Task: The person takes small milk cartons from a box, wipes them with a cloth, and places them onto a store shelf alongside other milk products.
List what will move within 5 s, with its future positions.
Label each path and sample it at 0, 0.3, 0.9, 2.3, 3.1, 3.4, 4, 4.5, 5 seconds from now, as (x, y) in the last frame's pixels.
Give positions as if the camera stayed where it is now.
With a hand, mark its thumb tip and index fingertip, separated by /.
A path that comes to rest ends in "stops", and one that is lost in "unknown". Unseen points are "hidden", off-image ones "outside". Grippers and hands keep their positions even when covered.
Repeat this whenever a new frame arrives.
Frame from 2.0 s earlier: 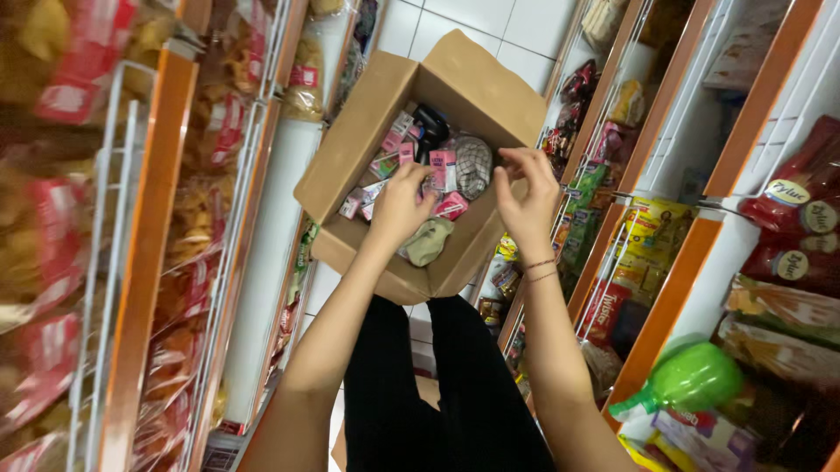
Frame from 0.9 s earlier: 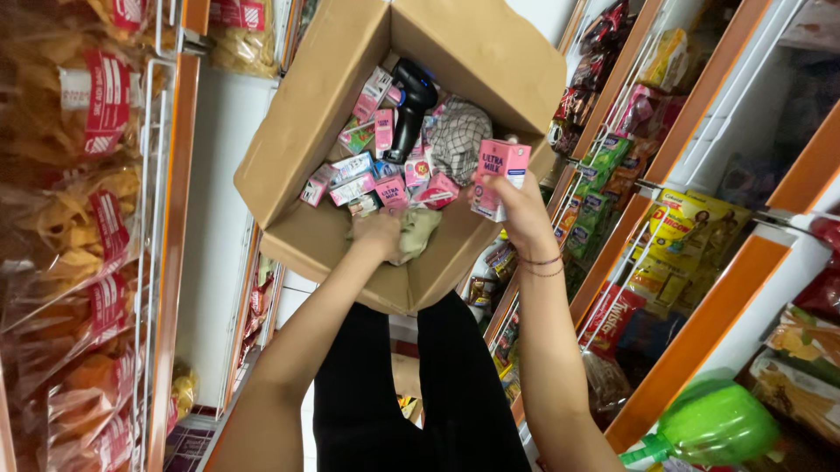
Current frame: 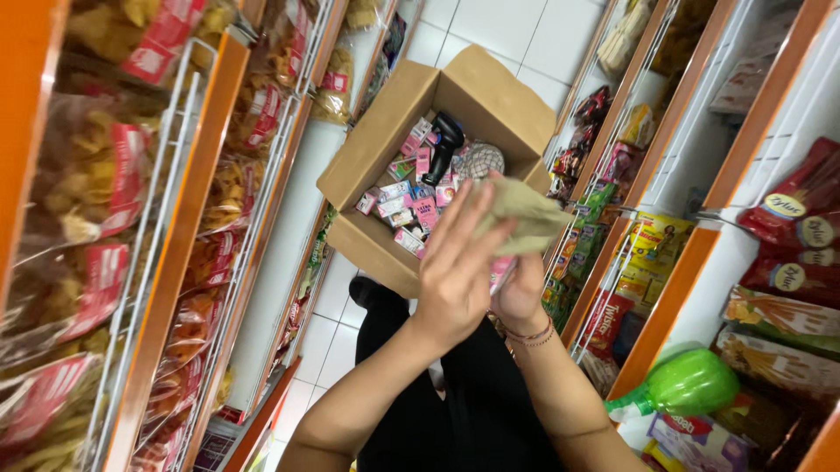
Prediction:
pink Ultra Milk carton: (501, 271) (505, 302) (513, 374) (477, 292) (603, 187) (594, 197) (583, 215) (556, 220) (516, 227)
olive green cloth: (522, 218) (521, 301) (516, 386) (463, 297) (460, 192) (472, 190) stops
white checkered cloth: (480, 163) (480, 163) (480, 163) (480, 163) (480, 163) (480, 163) (500, 161) (572, 177) (503, 170)
left hand: (491, 249)/(510, 218) (474, 322)/(507, 291) (499, 377)/(505, 322) (441, 299)/(443, 243) (460, 220)/(451, 193) (474, 212)/(457, 176) (500, 164)/(487, 146) (572, 255)/(567, 170) (504, 233)/(493, 174)
right hand: (530, 243)/(506, 192) (498, 284)/(476, 215) (517, 337)/(480, 250) (436, 314)/(455, 266) (654, 184)/(613, 145) (625, 200)/(595, 179) (609, 211)/(585, 191) (555, 213)/(533, 192) (537, 217)/(516, 172)

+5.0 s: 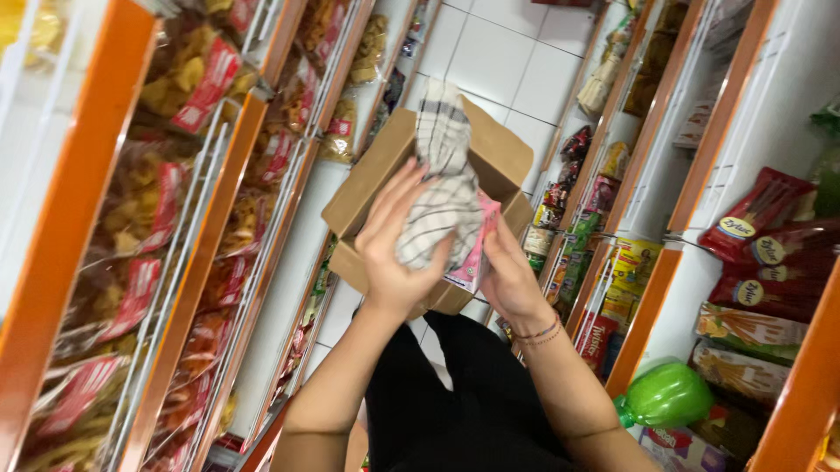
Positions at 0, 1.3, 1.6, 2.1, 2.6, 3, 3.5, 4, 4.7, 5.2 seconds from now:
pink Ultra Milk carton: (475, 243) (467, 199) (457, 241) (474, 232) (507, 190) (497, 202) (508, 194) (497, 179) (501, 193) (479, 187)
white checkered cloth: (441, 190) (421, 252) (392, 228) (410, 245) (404, 234) stops
black barcode scanner: (437, 176) (437, 176) (437, 176) (437, 176) (437, 176) (439, 168) (450, 175) (462, 246) (427, 211) (411, 204)
left hand: (451, 241)/(437, 194) (432, 306)/(413, 246) (408, 255)/(399, 224) (439, 262)/(423, 236) (431, 251)/(405, 218) (445, 192)/(427, 175) (461, 192)/(451, 185) (462, 265)/(461, 233) (431, 229)/(412, 209) (453, 208)/(448, 180)
right hand: (490, 233)/(474, 197) (451, 266)/(441, 245) (477, 256)/(440, 202) (440, 249)/(501, 200) (500, 191)/(533, 171) (494, 200)/(515, 187) (509, 186)/(515, 177) (499, 172)/(502, 164) (497, 187)/(510, 178) (483, 198)/(492, 164)

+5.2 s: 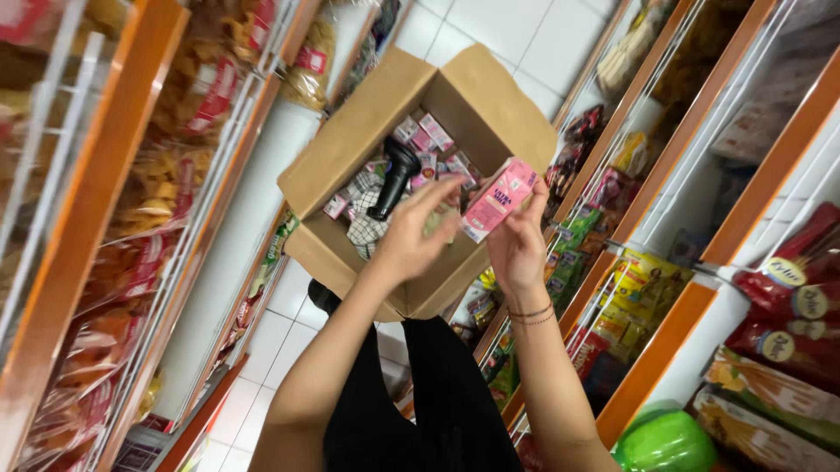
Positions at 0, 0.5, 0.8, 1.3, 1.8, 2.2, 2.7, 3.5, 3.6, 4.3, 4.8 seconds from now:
pink Ultra Milk carton: (500, 199) (375, 305) outside hidden hidden hidden hidden hidden hidden hidden hidden
left hand: (460, 221)/(456, 179) (339, 419)/(285, 337) outside unknown
right hand: (505, 217)/(522, 167) (412, 318)/(440, 232) outside unknown

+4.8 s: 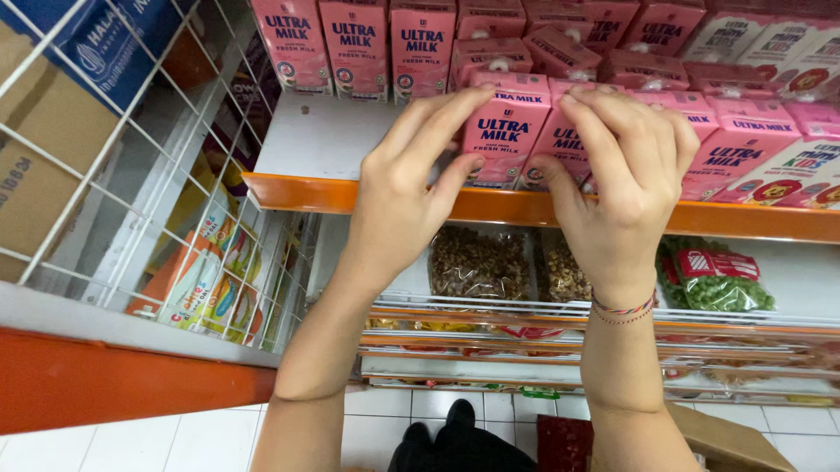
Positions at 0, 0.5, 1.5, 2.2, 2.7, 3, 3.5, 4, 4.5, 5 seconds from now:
pink and white Mimi Kids carton: hidden hidden hidden hidden hidden outside outside (810, 470) (745, 418) (758, 347)
left hand: (480, 159)/(485, 88) (481, 158)/(484, 105) outside outside outside outside outside outside/(801, 446) (735, 454)/(726, 396) (716, 392)/(732, 324)
right hand: (541, 164)/(572, 112) (546, 159)/(570, 106) outside outside outside outside outside outside/(793, 450) (722, 441)/(723, 395) (713, 374)/(795, 318)

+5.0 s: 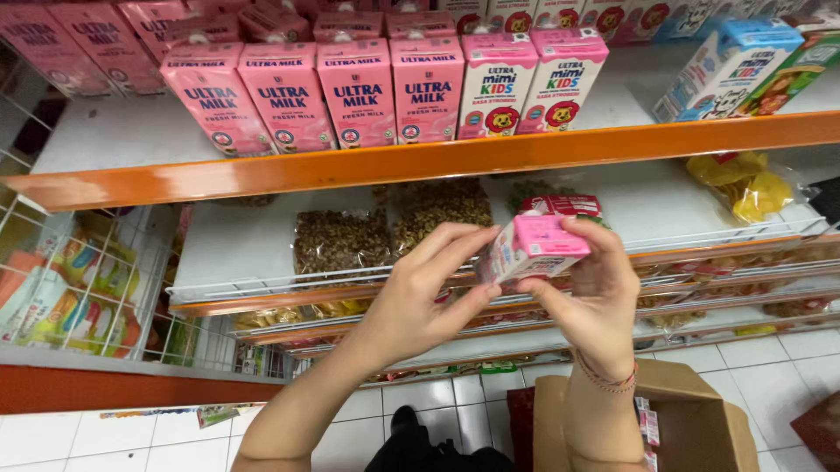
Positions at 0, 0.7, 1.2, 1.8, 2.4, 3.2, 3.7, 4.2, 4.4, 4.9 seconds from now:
pink and white Mimi Kids carton: (532, 249) (599, 96) (592, 73) (568, 70) (562, 67) (560, 73) (560, 73) (560, 73) hidden hidden
pink and white Mimi Kids carton: (562, 81) (562, 81) (558, 40) (558, 20) (554, 14) (554, 14) (554, 14) (554, 14) hidden hidden
left hand: (494, 292)/(494, 230) (492, 122)/(499, 50) (488, 120)/(500, 50) (492, 128)/(501, 51) (499, 124)/(503, 49) (496, 121)/(499, 63) (485, 171)/(492, 119) (598, 296)/(620, 265) (692, 356)/(726, 326) (732, 446)/(757, 434)
right hand: (521, 285)/(565, 220) (571, 133)/(651, 68) (569, 110)/(640, 37) (550, 106)/(597, 24) (551, 98)/(601, 33) (547, 105)/(594, 52) (563, 118)/(631, 58) (727, 279)/(759, 270) (810, 366)/(838, 359) outside

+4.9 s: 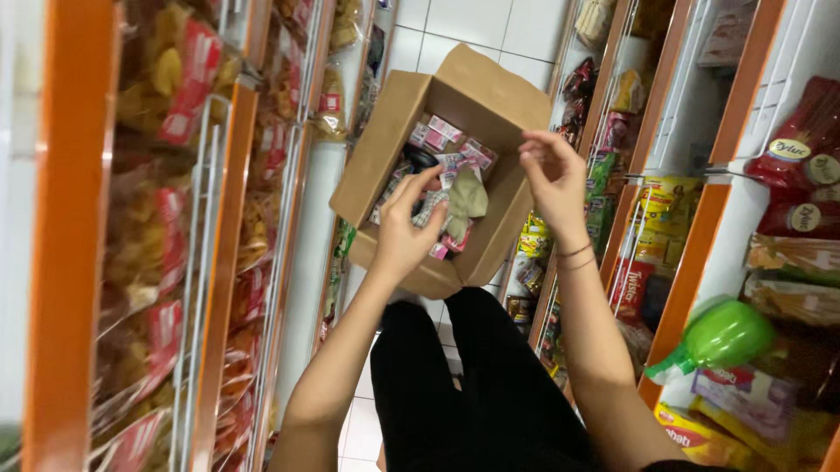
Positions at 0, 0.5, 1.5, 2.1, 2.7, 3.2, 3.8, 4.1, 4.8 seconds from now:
olive green cloth: (466, 199) (466, 199) (466, 199) (469, 194) (505, 168) (453, 257) (287, 338) (309, 321) (358, 265)
pink Ultra Milk carton: hidden hidden (482, 148) (542, 176) (508, 166) (482, 200) (426, 279) (407, 310) (412, 236)
left hand: (441, 203)/(439, 167) (433, 140)/(431, 134) (451, 152)/(461, 156) (470, 203)/(478, 189) (505, 181)/(476, 131) (482, 272)/(433, 195) (341, 340)/(337, 292) (344, 311)/(331, 282) (364, 268)/(371, 247)
right hand: (523, 153)/(524, 135) (475, 136)/(475, 125) (489, 144)/(474, 132) (540, 169)/(541, 160) (506, 194)/(498, 164) (468, 256)/(434, 203) (460, 249)/(398, 231) (404, 314)/(370, 272) (457, 229)/(407, 209)

